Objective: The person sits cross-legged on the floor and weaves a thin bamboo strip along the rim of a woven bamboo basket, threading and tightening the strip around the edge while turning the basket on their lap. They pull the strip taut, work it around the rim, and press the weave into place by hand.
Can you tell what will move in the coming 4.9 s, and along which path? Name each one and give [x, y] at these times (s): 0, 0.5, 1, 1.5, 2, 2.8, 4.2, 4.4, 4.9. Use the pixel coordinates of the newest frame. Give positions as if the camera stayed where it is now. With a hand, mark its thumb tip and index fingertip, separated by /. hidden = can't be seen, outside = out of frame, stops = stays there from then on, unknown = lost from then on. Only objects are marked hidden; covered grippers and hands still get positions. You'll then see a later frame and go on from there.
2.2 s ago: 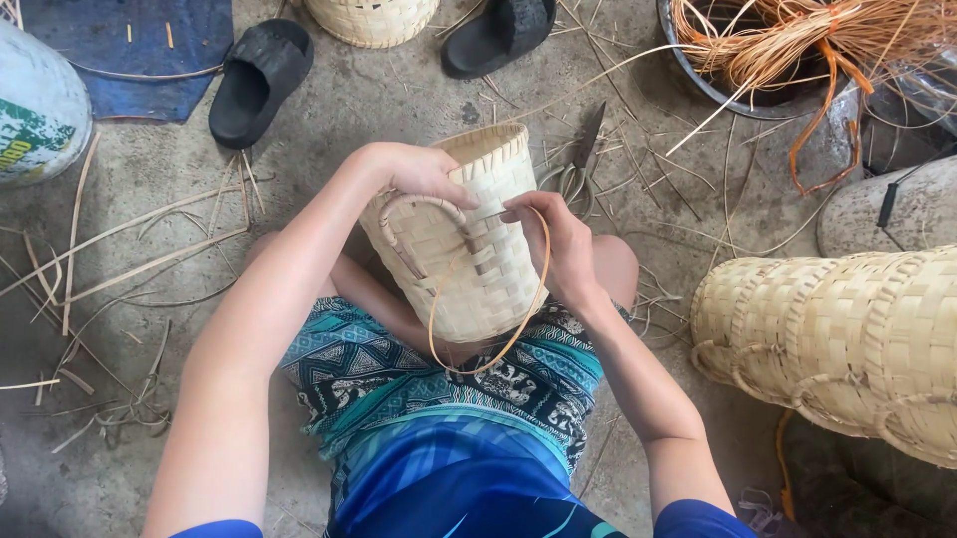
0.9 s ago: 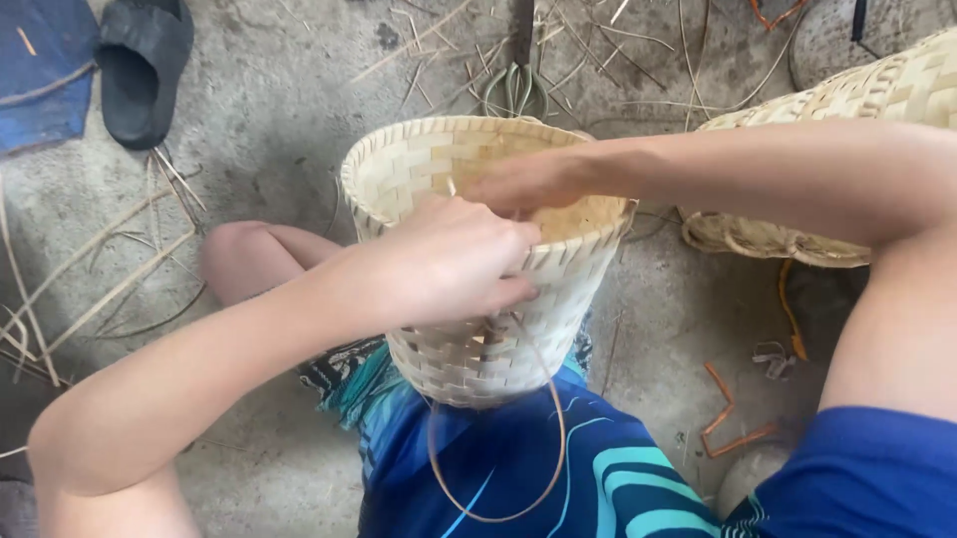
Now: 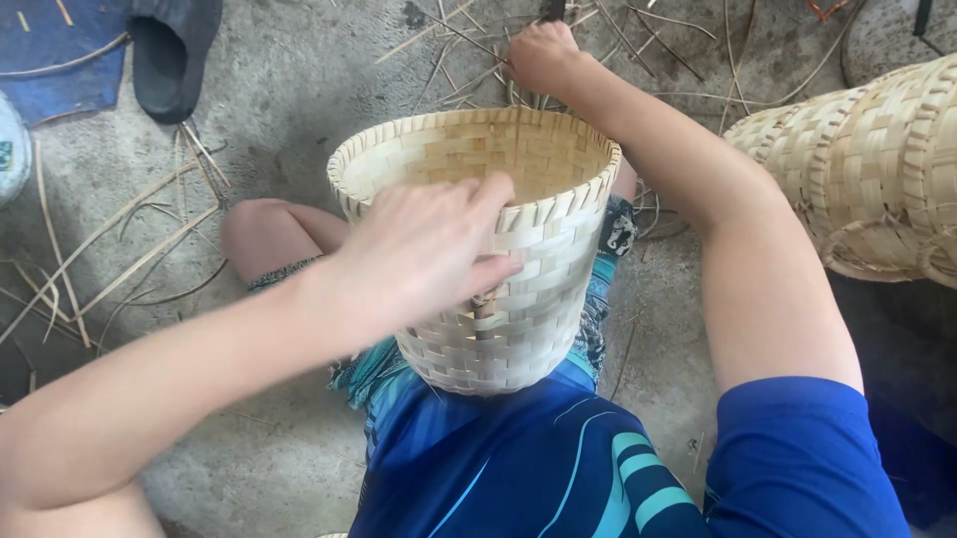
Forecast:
woven bamboo basket with handles: [481, 251] [474, 257] [466, 256] [464, 255] [397, 89] [437, 111] [391, 85] [393, 93] [394, 101]
thin bamboo binding strip: [517, 138] [495, 152] [487, 150] [480, 147] [464, 162] [458, 205] [406, 124] [409, 125] [442, 108]
left hand: [515, 272]/[487, 205] [456, 304]/[461, 214] [426, 272]/[458, 214] [435, 282]/[457, 223] [434, 243]/[450, 198] [450, 253]/[458, 231] [361, 130]/[378, 129] [365, 127]/[383, 131] [364, 122]/[381, 130]
right hand: [502, 63]/[521, 62] [476, 72]/[489, 85] [470, 86]/[480, 103] [473, 80]/[479, 95] outside [498, 210]/[502, 209] [430, 138]/[421, 136] [415, 133]/[412, 136] [414, 120]/[407, 105]

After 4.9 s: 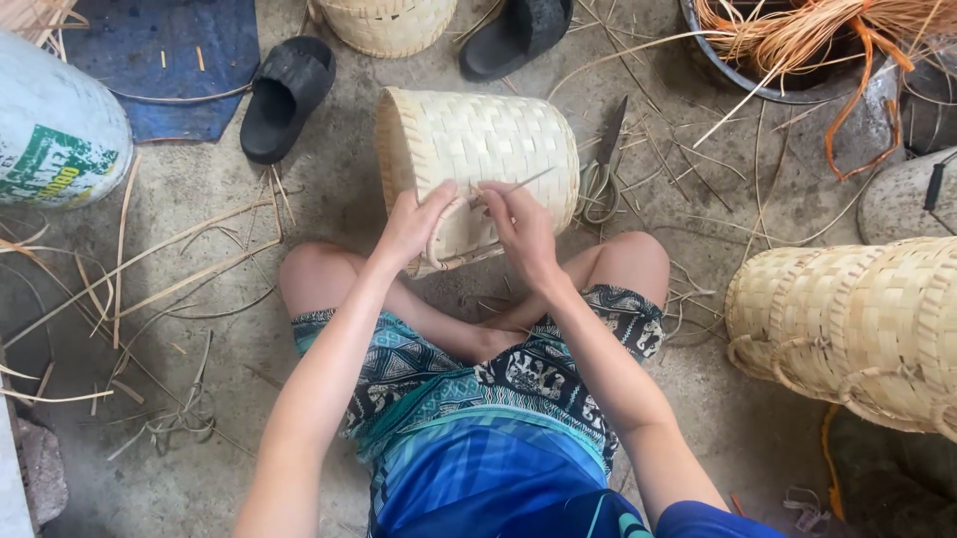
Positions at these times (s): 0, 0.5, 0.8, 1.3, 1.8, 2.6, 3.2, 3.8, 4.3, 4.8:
woven bamboo basket with handles: [476, 172] [465, 172] [455, 158] [455, 160] [457, 159] [491, 172] [492, 179] [496, 177] [487, 147] [459, 143]
thin bamboo binding strip: [516, 184] [804, 108] [473, 300] [474, 302] [477, 296] [509, 289] [511, 224] [490, 226] [498, 232] [506, 252]
left hand: [449, 183]/[457, 193] [454, 190]/[458, 193] [456, 190]/[451, 195] [466, 192]/[463, 186] [472, 192]/[470, 186] [497, 287]/[490, 281] [507, 300]/[505, 274] [501, 266]/[503, 259] [496, 239]/[491, 233] [492, 268]/[487, 242]
right hand: [492, 188]/[488, 176] [745, 154]/[726, 136] [531, 244]/[531, 258] [525, 240]/[531, 251] [522, 242]/[529, 247] [488, 254]/[491, 254] [498, 205]/[500, 205] [497, 248]/[502, 250] [509, 243]/[501, 233] [496, 280]/[500, 269]

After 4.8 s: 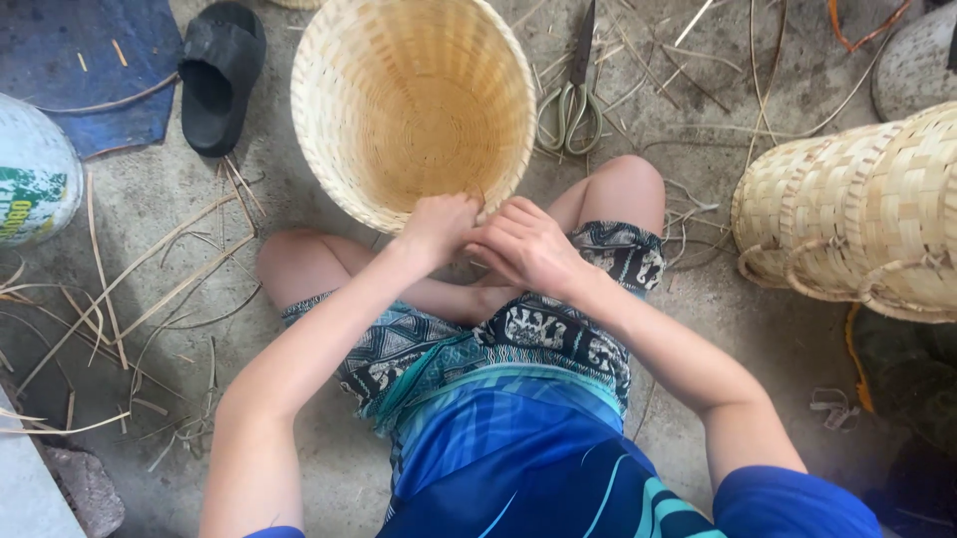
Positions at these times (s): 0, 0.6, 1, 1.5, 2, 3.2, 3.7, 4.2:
woven bamboo basket with handles: [414, 108] [461, 168] [460, 165] [480, 184] [379, 134] [489, 149] [358, 68] [464, 176]
thin bamboo binding strip: [481, 217] [465, 176] [465, 182] [486, 151] [474, 218] [492, 229] [469, 152] [436, 174]
left hand: [476, 234]/[467, 207] [423, 172]/[435, 180] [422, 169]/[435, 173] [442, 185]/[453, 181] [474, 241]/[455, 236] [487, 275]/[481, 228] [436, 160]/[427, 156] [411, 177]/[426, 175]
right hand: [477, 247]/[478, 235] [456, 213]/[458, 204] [460, 226]/[471, 224] [482, 178]/[480, 189] [481, 204]/[484, 194] [490, 207]/[500, 215] [515, 152]/[515, 137] [445, 215]/[447, 197]

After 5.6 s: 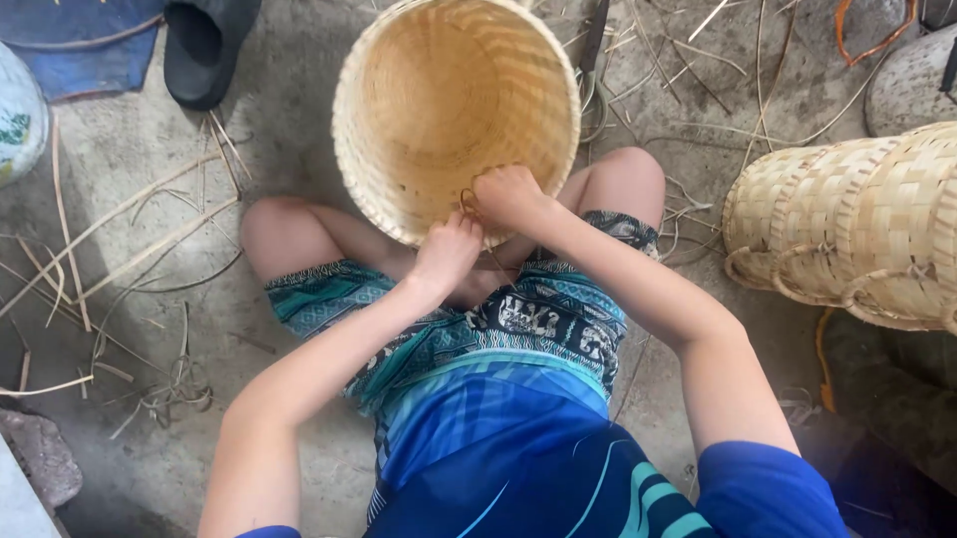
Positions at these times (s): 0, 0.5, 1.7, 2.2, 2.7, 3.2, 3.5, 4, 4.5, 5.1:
woven bamboo basket with handles: [456, 120] [463, 129] [478, 133] [475, 144] [472, 143] [439, 85] [420, 63] [430, 86] [447, 89] [429, 74]
thin bamboo binding strip: [467, 202] [477, 189] [481, 166] [491, 180] [547, 273] [519, 272] [485, 276] [513, 264] [519, 276] [468, 256]
large metal scissors: [591, 72] [591, 72] [591, 72] [591, 72] [591, 72] [591, 72] [570, 75] [673, 74] [607, 153] [677, 122]
left hand: [468, 243]/[466, 235] [479, 248]/[479, 236] [534, 247]/[516, 210] [533, 246]/[519, 193] [546, 247]/[521, 190] [523, 200]/[496, 180] [487, 180]/[480, 174] [471, 188]/[468, 144] [477, 191]/[477, 144] [474, 179]/[469, 152]
right hand: [473, 198]/[488, 195] [476, 180]/[481, 186] [485, 181]/[500, 188] [540, 243]/[557, 244] [602, 398]/[613, 401] [597, 126]/[602, 131] [558, 113]/[580, 111] [647, 128]/[668, 112] [657, 162]/[656, 117] [685, 163]/[724, 151]

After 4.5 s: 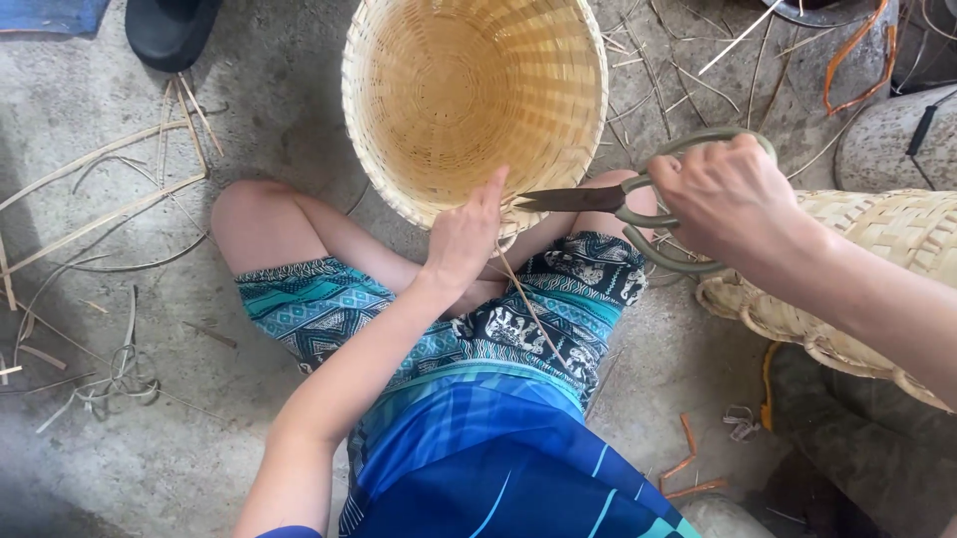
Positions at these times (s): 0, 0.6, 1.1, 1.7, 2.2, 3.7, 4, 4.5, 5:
woven bamboo basket with handles: [473, 102] [463, 89] [473, 79] [504, 168] [510, 171] [492, 190] [490, 181] [486, 187] [486, 189]
thin bamboo binding strip: [526, 302] [481, 280] [458, 265] [219, 372] hidden [660, 134] [661, 138] [565, 152] [571, 84]
large metal scissors: [640, 200] [705, 172] [663, 254] [698, 296] stops
left hand: [490, 209]/[497, 163] [495, 202]/[493, 175] [443, 104]/[436, 106] [412, 141]/[423, 150] [426, 144]/[429, 161] [416, 175]/[419, 134] [420, 195]/[430, 166] [421, 187]/[429, 170] [417, 187]/[438, 170]
right hand: [681, 210]/[685, 166] [700, 210]/[735, 202] [658, 258]/[668, 255] [514, 350]/[442, 281] [444, 289]/[425, 252] [555, 182]/[549, 173] [545, 172]/[545, 159] [511, 193]/[518, 181] [489, 193]/[497, 188]

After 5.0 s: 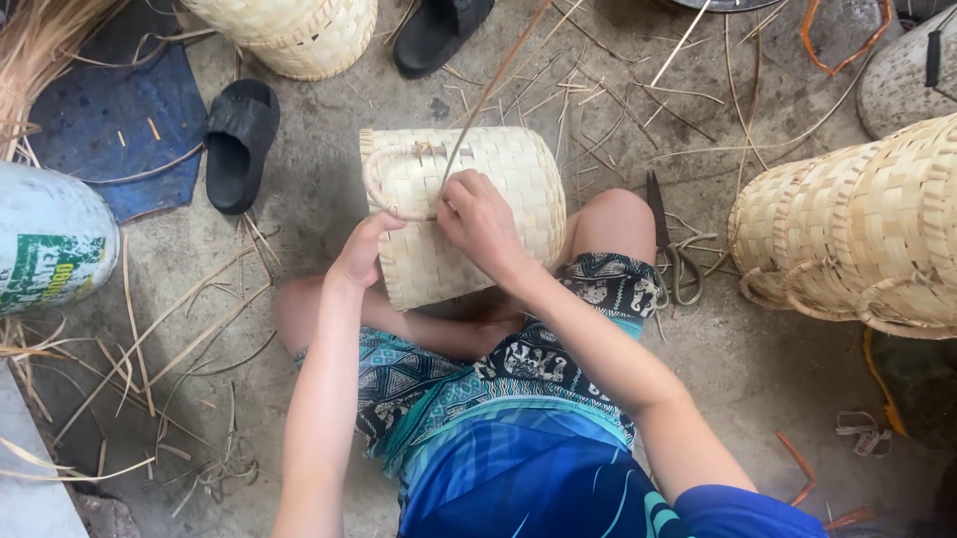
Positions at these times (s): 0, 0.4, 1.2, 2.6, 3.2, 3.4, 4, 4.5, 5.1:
woven bamboo basket with handles: [464, 212] [439, 193] [442, 189] [487, 209] [482, 207] [482, 208] [488, 210] [484, 211] [477, 181]
thin bamboo binding strip: [481, 102] [298, 203] [414, 58] [478, 182] [476, 175] [478, 176] [475, 191] [460, 212] [511, 193]
left hand: [402, 220]/[421, 206] [429, 217]/[442, 210] [453, 206]/[447, 197] [438, 215]/[444, 204] [432, 214]/[444, 208] [431, 216]/[445, 210] [437, 226]/[446, 214] [439, 227]/[452, 212] [474, 256]/[486, 234]
right hand: [445, 203]/[448, 197] [442, 334]/[440, 325] [459, 231]/[459, 224] [488, 211]/[486, 205] [472, 212]/[471, 199] [472, 207]/[474, 196] [469, 223]/[468, 215] [461, 227]/[465, 221] [476, 277]/[466, 269]

